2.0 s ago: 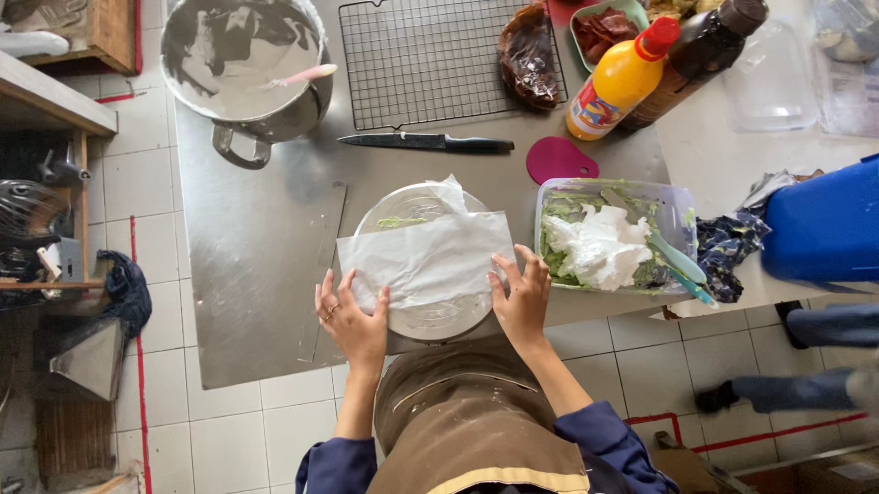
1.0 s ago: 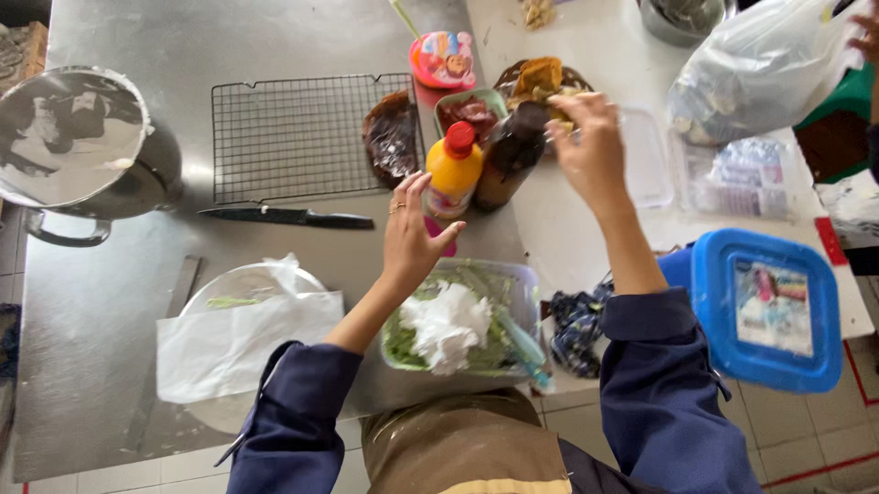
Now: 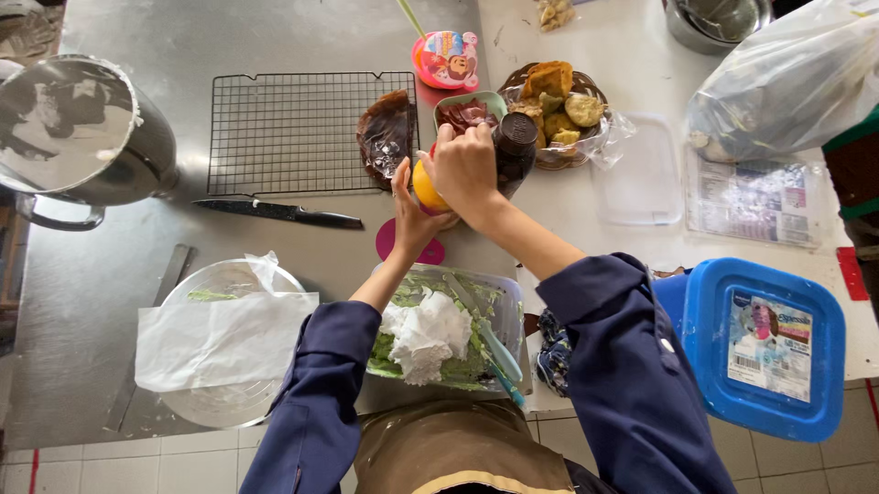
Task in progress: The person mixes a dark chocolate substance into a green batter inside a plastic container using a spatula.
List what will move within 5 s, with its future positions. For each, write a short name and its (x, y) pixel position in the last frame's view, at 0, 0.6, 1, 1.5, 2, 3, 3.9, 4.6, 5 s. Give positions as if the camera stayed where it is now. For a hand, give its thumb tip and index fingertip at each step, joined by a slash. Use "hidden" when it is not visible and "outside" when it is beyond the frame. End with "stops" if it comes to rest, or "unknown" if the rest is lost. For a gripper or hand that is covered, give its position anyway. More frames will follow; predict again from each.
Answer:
yellow chocolate paste bottle: (430, 187) (441, 192) (411, 255) (361, 433) (371, 464) (389, 431) (381, 439) (401, 420) (400, 426)
red bottle cap: (435, 151) (446, 152) (445, 162) (508, 256) (536, 296) (535, 304) (531, 306) (456, 306) (412, 357)
left hand: (460, 209)/(406, 162) (458, 215)/(424, 153) (401, 296)/(410, 186) (355, 449)/(375, 357) (367, 451)/(381, 392) (386, 421)/(389, 365) (385, 423)/(386, 366) (394, 445)/(387, 345) (395, 454)/(390, 349)
right hand: (420, 155)/(446, 142) (455, 164)/(430, 149) (466, 174)/(428, 160) (510, 269)/(500, 241) (536, 305)/(531, 280) (534, 309)/(529, 287) (531, 311)/(525, 286) (457, 311)/(443, 276) (420, 360)/(386, 333)

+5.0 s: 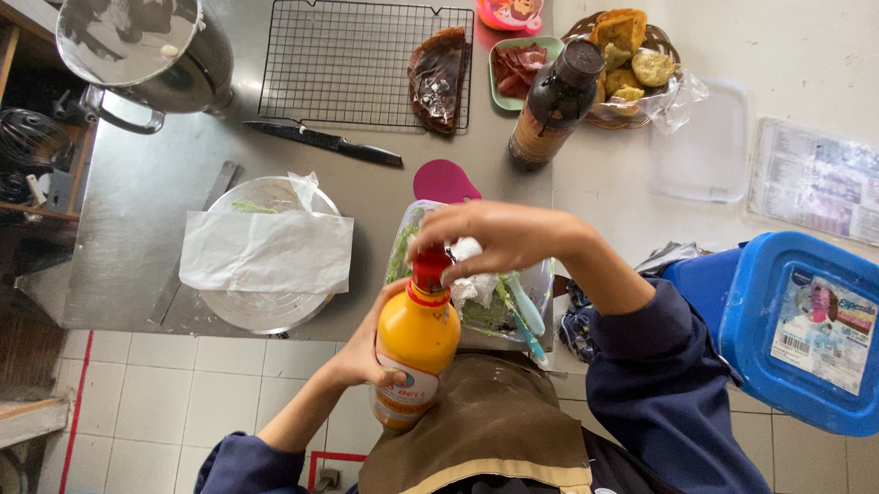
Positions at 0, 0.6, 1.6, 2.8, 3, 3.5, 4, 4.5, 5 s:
yellow chocolate paste bottle: (413, 350) (418, 347) (415, 347) (494, 153) (493, 153) (494, 145) stops
red bottle cap: (430, 263) (445, 286) (437, 286) (501, 123) (503, 119) (505, 106) stops
clear plastic container of batter: (481, 281) (481, 281) (481, 281) (481, 281) (481, 281) (481, 281) (481, 281) (447, 276) (429, 268)
pale green-handled spatula: (522, 298) (522, 298) (522, 298) (522, 298) (522, 298) (522, 298) (511, 283) (456, 230) (423, 111)
left hand: (406, 376)/(415, 282) (401, 378)/(429, 288) (399, 370)/(425, 290) (495, 180)/(490, 105) (500, 182)/(479, 93) (456, 219)/(416, 149) (405, 311)/(372, 284) (389, 307)/(372, 288) (388, 292)/(382, 276)
right hand: (440, 281)/(410, 250) (445, 314)/(452, 278) (429, 319)/(440, 283) (549, 169)/(535, 122) (583, 244)/(587, 211) (571, 293)/(588, 297) (512, 302)/(526, 299) (489, 261)/(500, 255) (434, 147)/(441, 123)

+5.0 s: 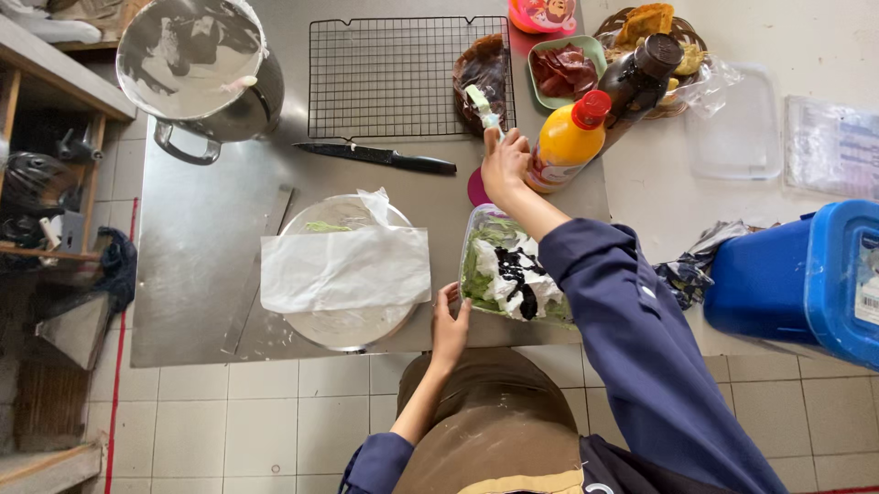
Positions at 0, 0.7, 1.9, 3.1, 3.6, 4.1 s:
clear plastic container of batter: (515, 272) (542, 265) stops
pale green-handled spatula: (488, 119) (488, 138) stops
teal-handled mixing spatula: (608, 332) (608, 332) (578, 306) (604, 283) (601, 265) (592, 276)
left hand: (468, 300)/(458, 284) (475, 297)/(464, 262) (496, 320)/(473, 283) stops
right hand: (494, 154)/(502, 131) (607, 303)/(630, 278) (605, 321)/(591, 307) (635, 290)/(631, 284) (640, 292)/(627, 267) (610, 303)/(605, 292)

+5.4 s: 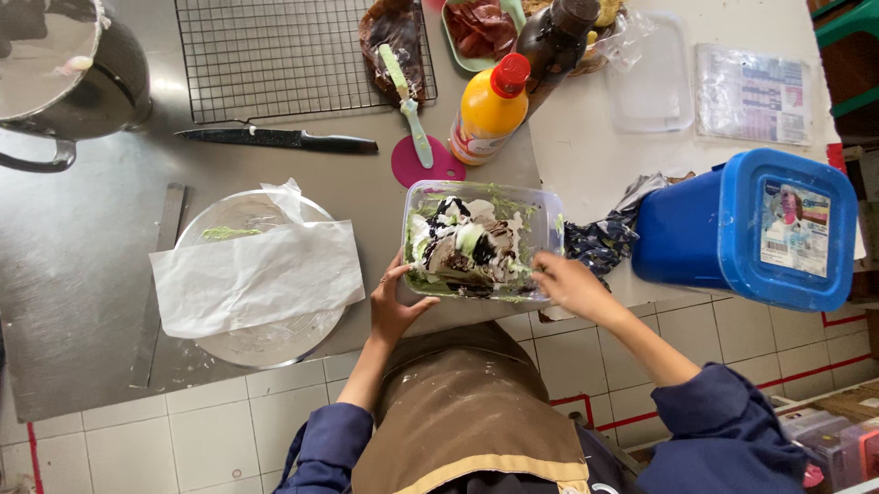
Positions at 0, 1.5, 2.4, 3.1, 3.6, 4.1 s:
teal-handled mixing spatula: (519, 270) (503, 233) (509, 207) (502, 229) (548, 256) (459, 291)
left hand: (437, 299)/(407, 268) (432, 296)/(405, 288) (431, 293)/(405, 284) (430, 295)/(406, 289) stops
right hand: (530, 276)/(536, 275) (538, 250)/(520, 241) (539, 218)/(525, 203) (524, 245)/(529, 261) (575, 259)/(568, 258) (467, 290)/(475, 300)

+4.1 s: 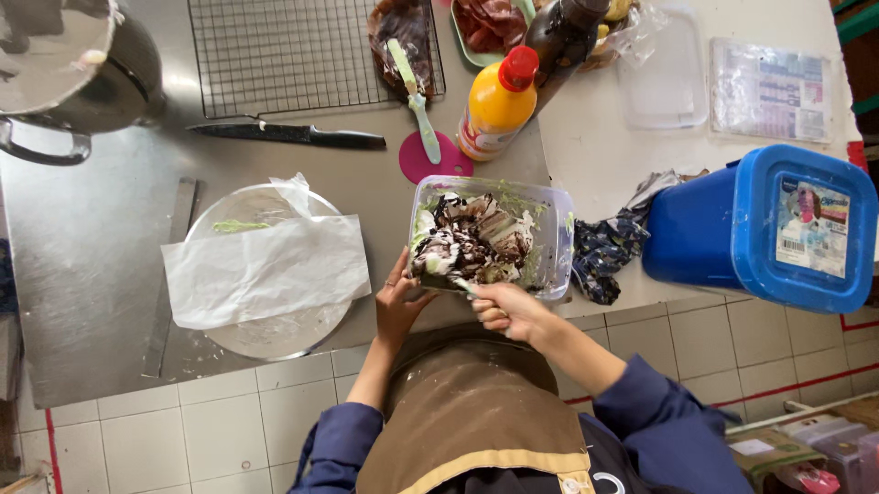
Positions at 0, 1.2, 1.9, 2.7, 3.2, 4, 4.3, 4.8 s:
clear plastic container of batter: (492, 237) (486, 238) (489, 237) (489, 233) (483, 222) (480, 227) stops
teal-handled mixing spatula: (464, 285) (539, 235) (521, 259) (537, 287) (514, 260) (515, 219) (513, 226) (522, 223)
right hand: (473, 285)/(480, 295) (564, 252)/(559, 239) (544, 265)/(529, 247) (551, 286)/(554, 289) (530, 265)/(532, 273) (542, 222)/(532, 216) (525, 224)/(527, 223) (550, 233)/(545, 218)

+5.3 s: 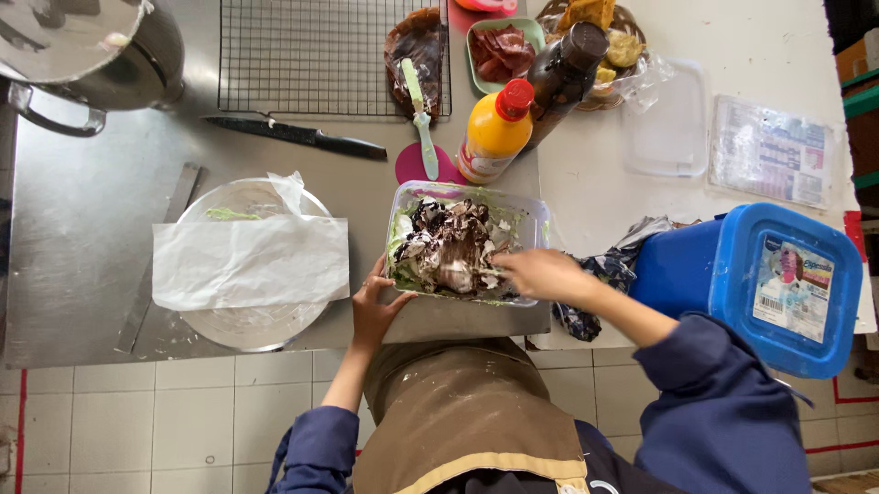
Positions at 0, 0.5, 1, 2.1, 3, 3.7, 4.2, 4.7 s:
clear plastic container of batter: (467, 244) (467, 242) (466, 250) (472, 259) stops
teal-handled mixing spatula: (488, 268) (504, 238) (538, 231) (464, 208) (416, 253) (429, 206) (411, 226) (420, 217)
left hand: (414, 293)/(387, 283) (413, 290)/(386, 279) (401, 282)/(376, 267) (397, 290)/(376, 269) (396, 285)/(381, 267) (418, 299)/(390, 276) stops
right hand: (512, 273)/(497, 263) (529, 257)/(512, 245) (561, 237)/(560, 231) (491, 211)/(485, 202) (438, 245)/(424, 247) (457, 197)/(446, 194) (433, 221)/(434, 219) (440, 210)/(443, 209)

